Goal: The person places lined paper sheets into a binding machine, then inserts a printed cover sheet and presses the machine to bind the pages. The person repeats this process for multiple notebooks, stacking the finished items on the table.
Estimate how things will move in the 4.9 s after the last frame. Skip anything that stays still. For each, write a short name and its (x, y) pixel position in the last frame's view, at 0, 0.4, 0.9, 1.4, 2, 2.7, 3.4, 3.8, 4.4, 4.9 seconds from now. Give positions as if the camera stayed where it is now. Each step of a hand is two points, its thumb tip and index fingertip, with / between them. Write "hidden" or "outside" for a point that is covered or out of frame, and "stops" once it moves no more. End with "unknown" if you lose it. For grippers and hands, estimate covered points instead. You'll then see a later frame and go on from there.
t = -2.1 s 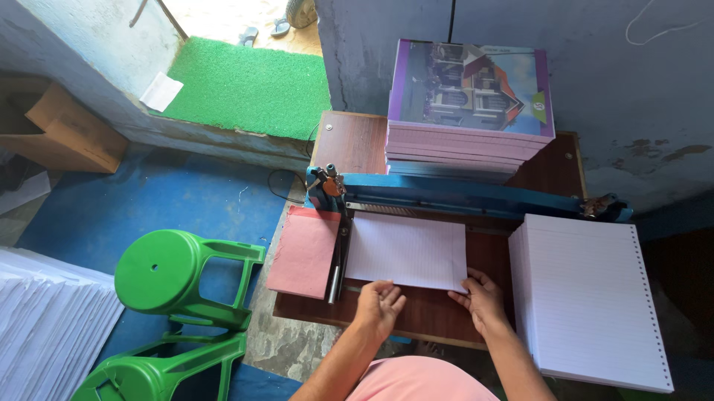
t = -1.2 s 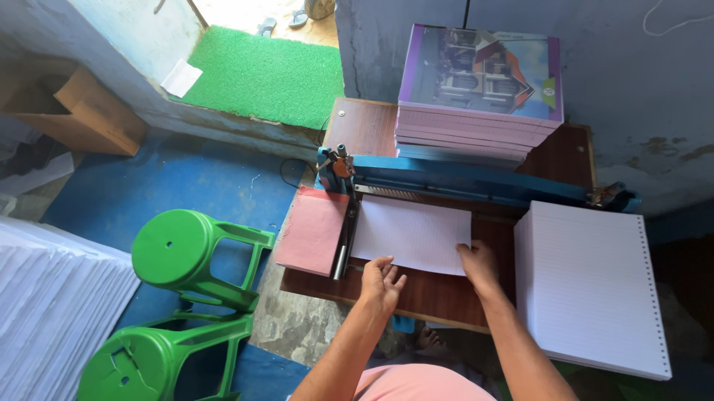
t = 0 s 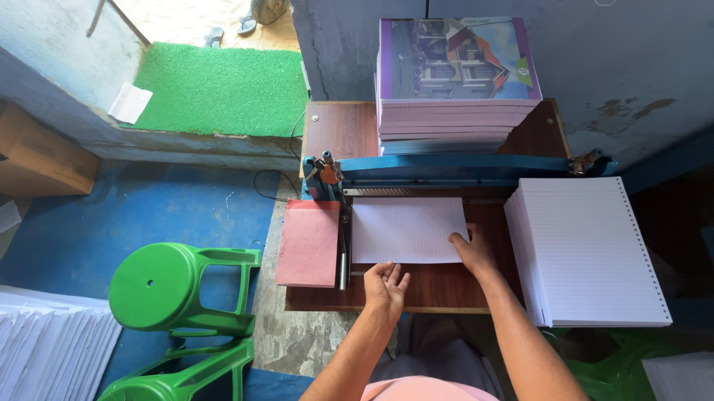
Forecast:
lined paper bundle with light blue and purple back cover: (408, 231) (408, 230) (409, 230) (409, 232) (416, 247) (424, 238) (450, 207) (541, 239) (588, 254) (590, 253)
left hand: (388, 265)/(391, 261) (388, 263)/(391, 259) (385, 265)/(388, 263) (381, 261)/(385, 264) (378, 280)/(379, 284) (414, 261)/(428, 248) (410, 206)/(413, 199) (491, 230)/(491, 225) (550, 239)/(536, 232) (536, 226)/(525, 221)
right hand: (449, 235)/(464, 224) (448, 235)/(465, 223) (460, 224)/(461, 217) (463, 237)/(465, 221) (465, 272)/(465, 274) (481, 248)/(477, 255) (509, 234)/(501, 226) (597, 256)/(591, 247) (635, 274)/(631, 267) (637, 276)/(636, 269)

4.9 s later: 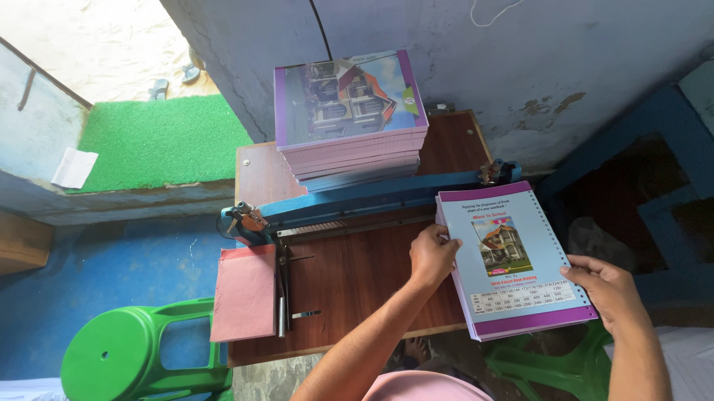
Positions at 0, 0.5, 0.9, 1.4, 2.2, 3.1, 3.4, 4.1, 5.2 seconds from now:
lined paper bundle with light blue and purple back cover: (514, 258) (511, 257) (512, 255) (512, 255) (468, 259) stops
lined paper bundle with purple house-picture front cover: (349, 98) (349, 98) (349, 98) (349, 98) (349, 98) (349, 98) (349, 98) (344, 94) (337, 114)
left hand: (459, 241)/(451, 236) (461, 242)/(438, 230) (489, 251)/(443, 245) (493, 251)/(460, 238) (378, 231)/(372, 226) (367, 243)/(364, 237) (368, 243)/(365, 238) (365, 246)/(365, 241) (290, 126)/(283, 114)
right hand: (565, 272)/(566, 263) (558, 264)/(568, 264) (563, 229)/(537, 241) (550, 236)/(538, 252) (378, 151)/(374, 133) (358, 139)/(359, 130) (360, 140)/(359, 129) (366, 133)/(366, 127) (372, 94)/(378, 96)

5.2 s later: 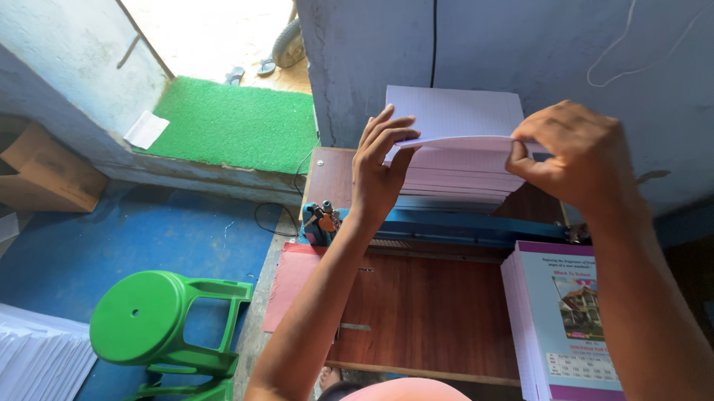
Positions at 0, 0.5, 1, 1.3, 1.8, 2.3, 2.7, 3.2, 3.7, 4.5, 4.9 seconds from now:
lined paper bundle with purple house-picture front cover: (471, 143) (465, 237) (427, 270) (424, 281) stops
left hand: (415, 143)/(414, 130) (388, 213)/(388, 207) (366, 266)/(366, 265) (367, 276)/(366, 269) (361, 273)/(364, 264) (361, 269)/(366, 267) (360, 269)/(364, 259) (359, 266)/(366, 264) (359, 264)/(365, 263) (360, 269)/(362, 267) (358, 272)/(363, 266)
right hand: (515, 132)/(522, 135) (510, 234)/(513, 213) (481, 277)/(483, 272) (476, 290)/(478, 279) (478, 288)/(474, 275) (477, 281)/(475, 280) (480, 281)/(477, 272) (481, 276)/(474, 273) (492, 278)/(489, 274) (495, 282)/(490, 275) (505, 279)/(492, 276)

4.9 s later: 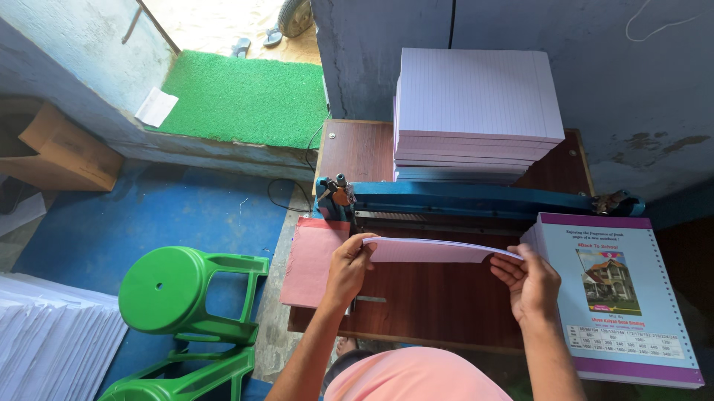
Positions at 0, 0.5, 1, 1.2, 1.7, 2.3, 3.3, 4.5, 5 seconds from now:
lined paper bundle with purple house-picture front cover: (438, 250) (439, 260) (432, 272) (431, 266) (430, 257) (422, 256) stops
left hand: (373, 245)/(378, 240) (373, 260)/(379, 251) (369, 289)/(382, 279) (374, 282)/(387, 274) (372, 273)/(386, 265) (406, 302)/(400, 290) (410, 283)/(410, 288) (406, 292)/(410, 287) (405, 291)/(408, 289)
right hand: (525, 252)/(511, 249) (512, 276)/(508, 271) (497, 305)/(494, 297) (496, 296)/(493, 290) (491, 283)/(488, 275) (484, 281)/(481, 272) (465, 262)/(466, 263) (465, 249)/(468, 249) (475, 245)/(469, 246)

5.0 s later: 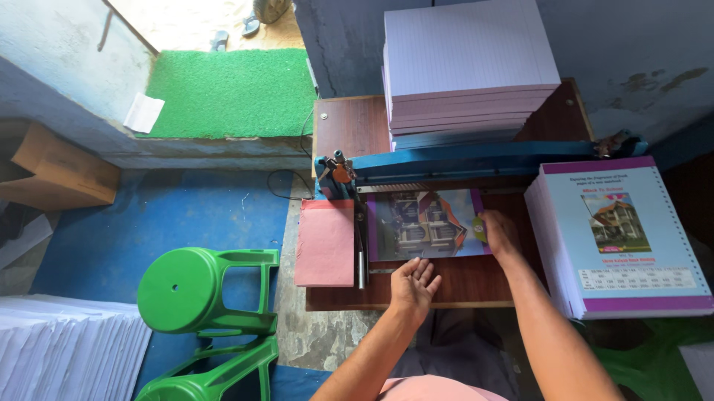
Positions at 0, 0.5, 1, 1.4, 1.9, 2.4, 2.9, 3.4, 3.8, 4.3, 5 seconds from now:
lined paper bundle with purple house-picture front cover: (426, 224) (427, 224) (428, 224) (427, 223) (428, 225) (430, 233) (435, 231) (474, 198) (458, 185) (566, 220) (605, 244)
left hand: (416, 260)/(418, 259) (417, 258)/(419, 258) (417, 258)/(420, 259) (414, 261)/(417, 260) (407, 253)/(414, 256) (407, 264)/(412, 265) (440, 278)/(435, 251) (425, 229)/(436, 208) (424, 191)/(427, 185) (521, 208)/(517, 203) (559, 220)/(554, 225)
right hand: (480, 206)/(474, 209) (475, 209)/(475, 207) (476, 208)/(477, 206) (476, 212)/(474, 207) (479, 225)/(477, 214) (485, 243)/(480, 243) (491, 238)/(485, 239) (519, 210)/(504, 203) (524, 218)/(514, 213) (637, 246)/(627, 240) (675, 263)/(674, 259)

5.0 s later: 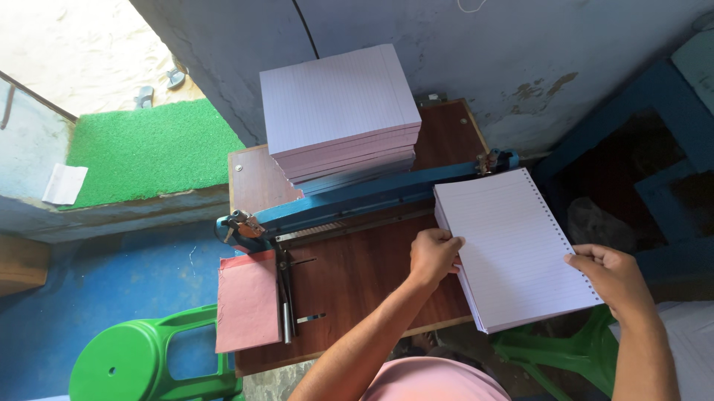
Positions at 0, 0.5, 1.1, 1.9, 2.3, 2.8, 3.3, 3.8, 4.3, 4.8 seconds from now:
left hand: (460, 240)/(459, 244) (464, 241)/(454, 235) (464, 245)/(446, 228) (499, 254)/(447, 236) (504, 262)/(448, 253) (492, 258)/(450, 245) (425, 234)/(402, 231) (387, 234)/(376, 228) (379, 236)/(369, 230) (363, 167)/(368, 157)
right hand: (569, 260)/(570, 255) (575, 256)/(575, 252) (573, 259)/(585, 254) (551, 228)/(559, 223) (568, 228)/(549, 239) (562, 218)/(565, 222) (444, 141)/(447, 125) (380, 130)/(382, 123) (382, 124)/(385, 119) (383, 116)/(386, 115)

